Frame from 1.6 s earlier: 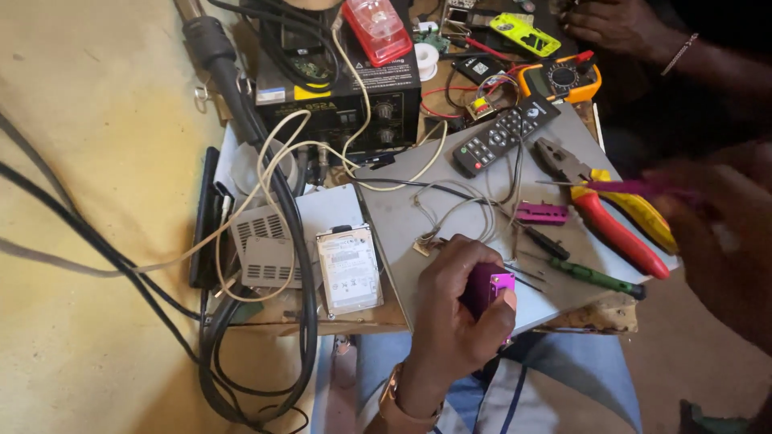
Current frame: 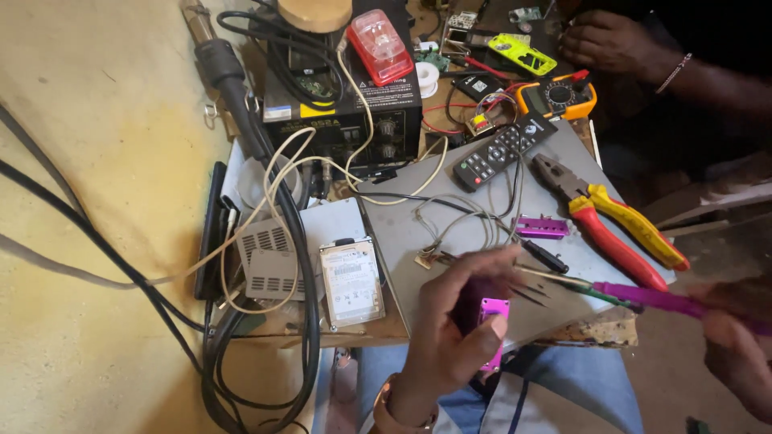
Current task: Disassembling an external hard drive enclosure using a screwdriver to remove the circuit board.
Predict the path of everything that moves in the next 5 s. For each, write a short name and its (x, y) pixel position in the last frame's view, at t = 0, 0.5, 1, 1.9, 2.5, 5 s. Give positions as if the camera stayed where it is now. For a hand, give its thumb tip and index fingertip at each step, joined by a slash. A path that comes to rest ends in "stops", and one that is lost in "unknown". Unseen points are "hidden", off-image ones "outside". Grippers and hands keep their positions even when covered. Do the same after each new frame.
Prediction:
purple metal enclosure: (485, 323) (487, 318) (489, 313) (497, 312) (492, 306) (498, 319)
purple screwdriver with orange cap: (657, 299) (642, 281) (631, 282) (611, 280) (627, 281) hidden
left hand: (503, 319)/(515, 252) (518, 333)/(519, 233) (517, 330)/(518, 229) (524, 330)/(516, 226) (515, 324)/(500, 219) (526, 330)/(521, 302)
right hand: (702, 328)/(691, 316) (726, 301)/(695, 281) (673, 317)/(660, 276) (650, 306)/(642, 267) (666, 315)/(662, 273) unknown

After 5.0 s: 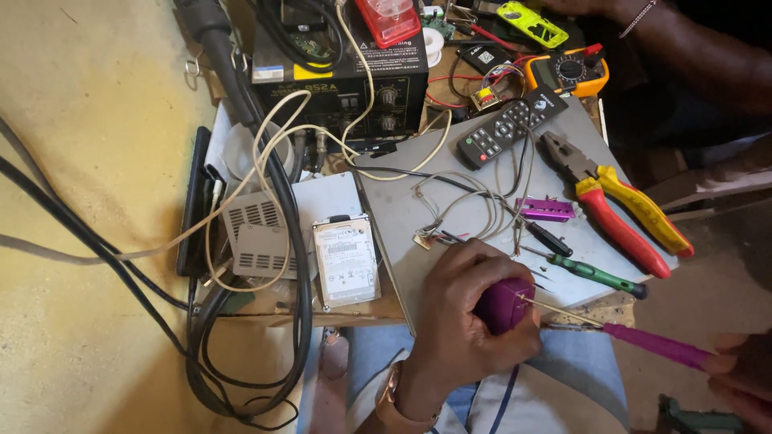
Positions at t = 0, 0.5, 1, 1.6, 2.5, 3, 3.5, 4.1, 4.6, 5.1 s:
purple metal enclosure: (504, 304) (492, 300) (507, 303) (510, 309) (506, 307) (512, 307) (516, 309) (517, 314) (520, 318) (523, 323)
purple screwdriver with orange cap: hidden hidden (658, 357) (654, 382) (630, 383) hidden hidden (642, 388) (643, 381) (644, 390)
left hand: (534, 316)/(530, 286) (520, 310)/(514, 270) (528, 313)/(521, 280) (539, 313)/(514, 298) (536, 310)/(511, 298) (540, 305)/(510, 300) (541, 310)/(511, 303) (537, 312)/(527, 290) (533, 315)/(517, 308) (539, 320)/(520, 316)

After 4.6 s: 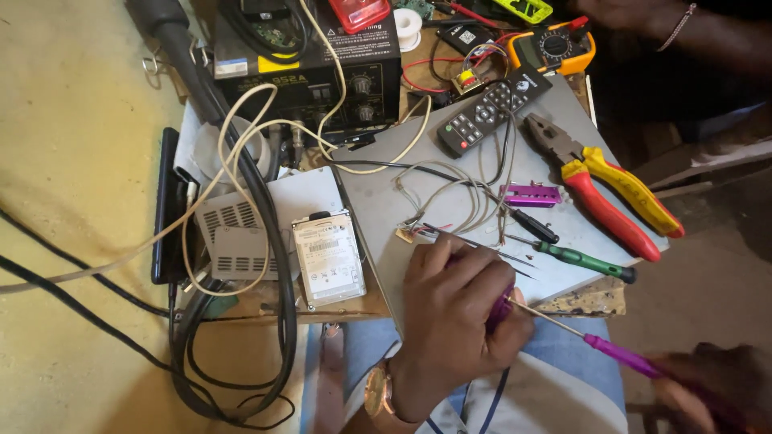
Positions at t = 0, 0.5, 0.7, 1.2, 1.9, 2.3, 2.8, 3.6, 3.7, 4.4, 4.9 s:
purple metal enclosure: (497, 309) (502, 313) (509, 314) (503, 313) (506, 316) (503, 315) (503, 315) (483, 286) (483, 283) (460, 265) (472, 274)
purple screwdriver with orange cap: (633, 360) (636, 370) (643, 367) (637, 365) (646, 372) (624, 381) (615, 379) (505, 190) (466, 183) (456, 224) (456, 224)
black screwdriver: (533, 224) (533, 224) (533, 224) (533, 224) (533, 224) (533, 224) (533, 224) (533, 224) (533, 224) (533, 224) (560, 221)
left hand: (511, 305)/(494, 298) (518, 308)/(499, 305) (522, 305)/(501, 304) (518, 304)/(497, 306) (520, 313)/(500, 309) (513, 307)/(496, 309) (514, 310)/(496, 312) (514, 291)/(484, 259) (509, 287)/(481, 255) (488, 256)/(462, 240) (505, 275)/(475, 246)
right hand: (645, 373)/(661, 406) (661, 396)/(667, 372) (673, 361)/(649, 370) (654, 376)/(683, 392) (654, 384)/(601, 341) (636, 397)/(603, 355) (624, 384)/(584, 379) (501, 197)/(506, 183) (466, 195)/(472, 179) (574, 272)/(588, 235) (542, 218)/(556, 211)

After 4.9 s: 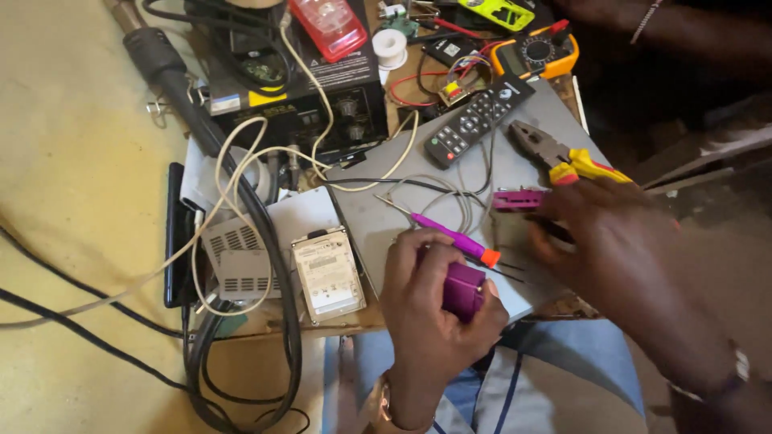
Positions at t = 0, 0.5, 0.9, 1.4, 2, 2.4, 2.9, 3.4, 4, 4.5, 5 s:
purple metal enclosure: (460, 288) (465, 289) (462, 291) (465, 296) (472, 296) (477, 293) (460, 292) (459, 292) (458, 292) (462, 291) (449, 278)
black screwdriver: (552, 228) (576, 321) (568, 319) (561, 320) (565, 320) (560, 324) (566, 311) (555, 309) (554, 309) (556, 307) (572, 257)
left hand: (490, 287)/(462, 260) (489, 293)/(465, 265) (488, 292)/(465, 270) (487, 300)/(467, 264) (494, 304)/(463, 269) (497, 301)/(467, 266) (485, 293)/(460, 269) (482, 292)/(460, 268) (480, 295)/(458, 270) (484, 294)/(461, 267) (473, 277)/(449, 255)
right hand: (534, 226)/(548, 218) (552, 326)/(545, 301) (538, 324)/(536, 302) (541, 330)/(546, 335) (551, 329)/(546, 307) (548, 326)/(539, 325) (553, 315)/(548, 313) (545, 311)/(538, 309) (542, 312)/(535, 311) (544, 308)/(536, 304) (560, 261)/(559, 244)

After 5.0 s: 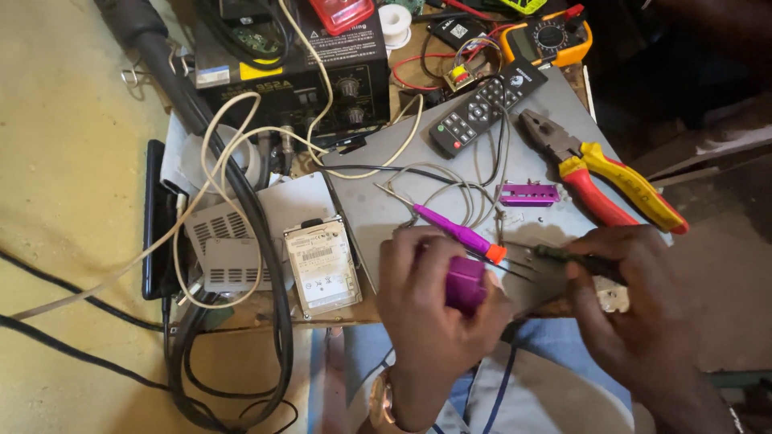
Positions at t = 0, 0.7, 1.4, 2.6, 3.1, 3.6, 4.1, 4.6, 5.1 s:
purple metal enclosure: (463, 282) (439, 275) (431, 294) (438, 288) (441, 297) (436, 298) (444, 298) (418, 289) (407, 270)
black screwdriver: (589, 262) (589, 321) (589, 368) (560, 353) (548, 357) (533, 348) (543, 353) (544, 334) (522, 272)
left hand: (489, 283)/(463, 258) (468, 264)/(449, 254) (444, 280)/(440, 269) (456, 277)/(446, 270) (468, 291)/(447, 278) (461, 295)/(442, 282) (470, 291)/(447, 276) (448, 283)/(427, 271) (454, 261)/(402, 248)
right hand: (577, 265)/(577, 248) (568, 416)/(526, 409) (552, 366)/(552, 358) (539, 351)/(524, 343) (524, 359)/(525, 337) (523, 357)/(550, 363) (531, 378)/(516, 355) (524, 337)/(523, 324) (523, 277)/(493, 245)

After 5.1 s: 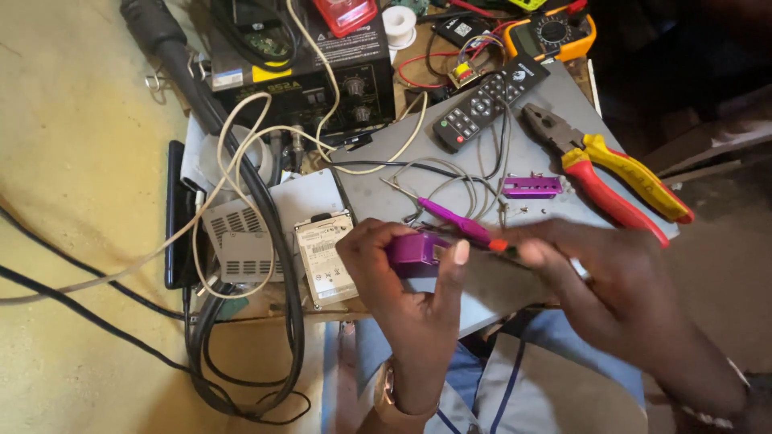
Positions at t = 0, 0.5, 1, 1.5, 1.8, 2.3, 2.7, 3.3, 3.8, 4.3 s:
purple metal enclosure: (415, 253) (420, 250) (414, 250) (427, 255) (429, 256) (436, 255) (458, 257) (436, 272) (441, 291) (478, 266)
black screwdriver: (525, 254) (528, 232) (563, 211) (491, 262) (530, 246) (510, 280) (524, 288) (509, 282) (503, 297) (536, 301)
purple end plate with sticker: (438, 250) (441, 244) (433, 244) (447, 255) (451, 254) (453, 251) (479, 255) (475, 248) hidden hidden
left hand: (459, 244)/(410, 233) (457, 237)/(407, 230) (444, 237)/(401, 232) (461, 251)/(418, 235) (463, 249)/(417, 237) (469, 248)/(432, 236) (435, 273)/(439, 239) (449, 261)/(412, 244) (410, 295)/(439, 256) (478, 295)/(438, 241)
right hand: (525, 258)/(497, 230) (516, 227)/(509, 219) (527, 212)/(537, 224) (494, 264)/(483, 255) (530, 239)/(520, 222) (482, 306)/(489, 258) (510, 285)/(499, 275) (508, 288)/(495, 259) (468, 325)/(480, 268) (491, 306)/(505, 264)

